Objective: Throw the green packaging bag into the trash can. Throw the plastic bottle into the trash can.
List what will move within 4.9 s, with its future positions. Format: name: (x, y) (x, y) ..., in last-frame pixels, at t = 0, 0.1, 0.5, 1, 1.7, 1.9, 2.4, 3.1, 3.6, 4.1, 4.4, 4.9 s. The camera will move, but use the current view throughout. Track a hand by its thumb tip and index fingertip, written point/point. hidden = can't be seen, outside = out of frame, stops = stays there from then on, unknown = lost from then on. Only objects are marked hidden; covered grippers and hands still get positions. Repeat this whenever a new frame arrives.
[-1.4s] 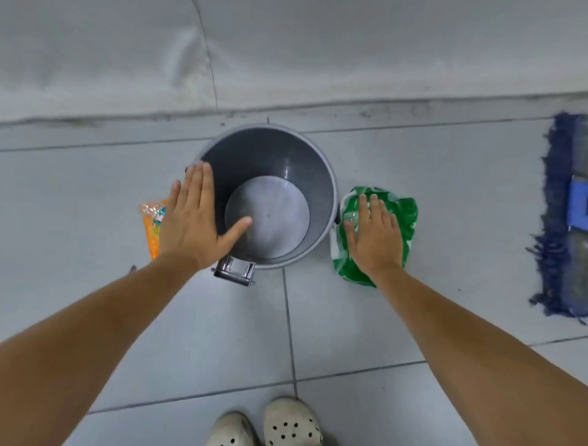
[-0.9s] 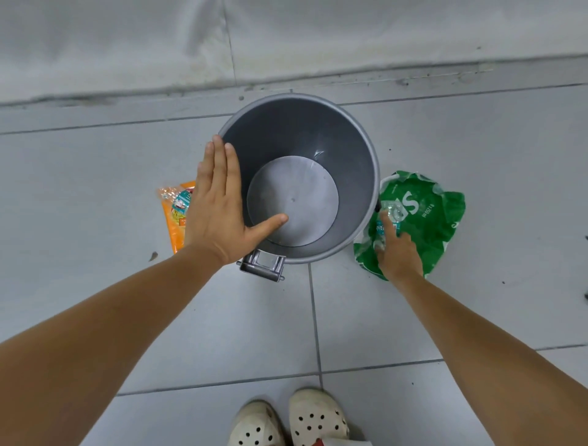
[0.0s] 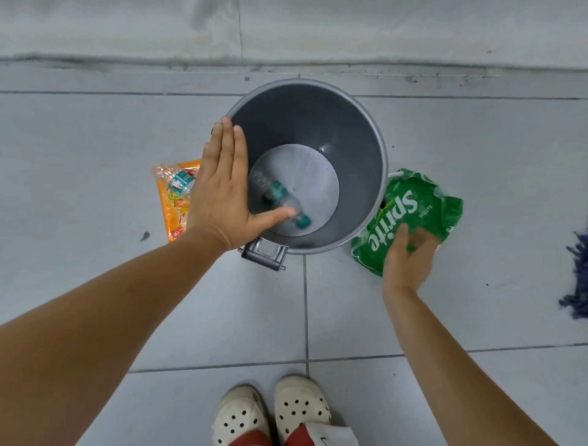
green Sprite packaging bag: (407, 219) (407, 219) (409, 216) (505, 140) (302, 178) stops
small clear plastic bottle with teal label: (181, 181) (181, 181) (181, 181) (181, 181) (181, 181) (181, 181) (181, 181) (187, 176) (267, 150) (280, 187) stops
small clear plastic bottle with teal label: hidden hidden hidden hidden hidden hidden (220, 225) (220, 225) (207, 223) (194, 220) (186, 219) (269, 154)
left hand: (294, 203)/(238, 128) (294, 202)/(238, 127) (294, 203)/(240, 127) (294, 205)/(238, 125) (294, 211)/(239, 129) (290, 199)/(240, 128) (210, 204)/(192, 185) (206, 193)/(211, 192) (243, 197)/(250, 185) (232, 246)/(237, 215) (196, 215)/(171, 208) (258, 138)/(230, 118)
right hand: (404, 226)/(414, 229) (382, 245)/(395, 259) (366, 251)/(375, 244) (541, 239)/(532, 227) (313, 176)/(343, 119) (311, 177)/(341, 128) (308, 176)/(343, 124) (307, 176)/(339, 125) (311, 172)/(335, 125) (311, 171)/(340, 123) (312, 173)/(342, 124) (315, 167)/(340, 124)

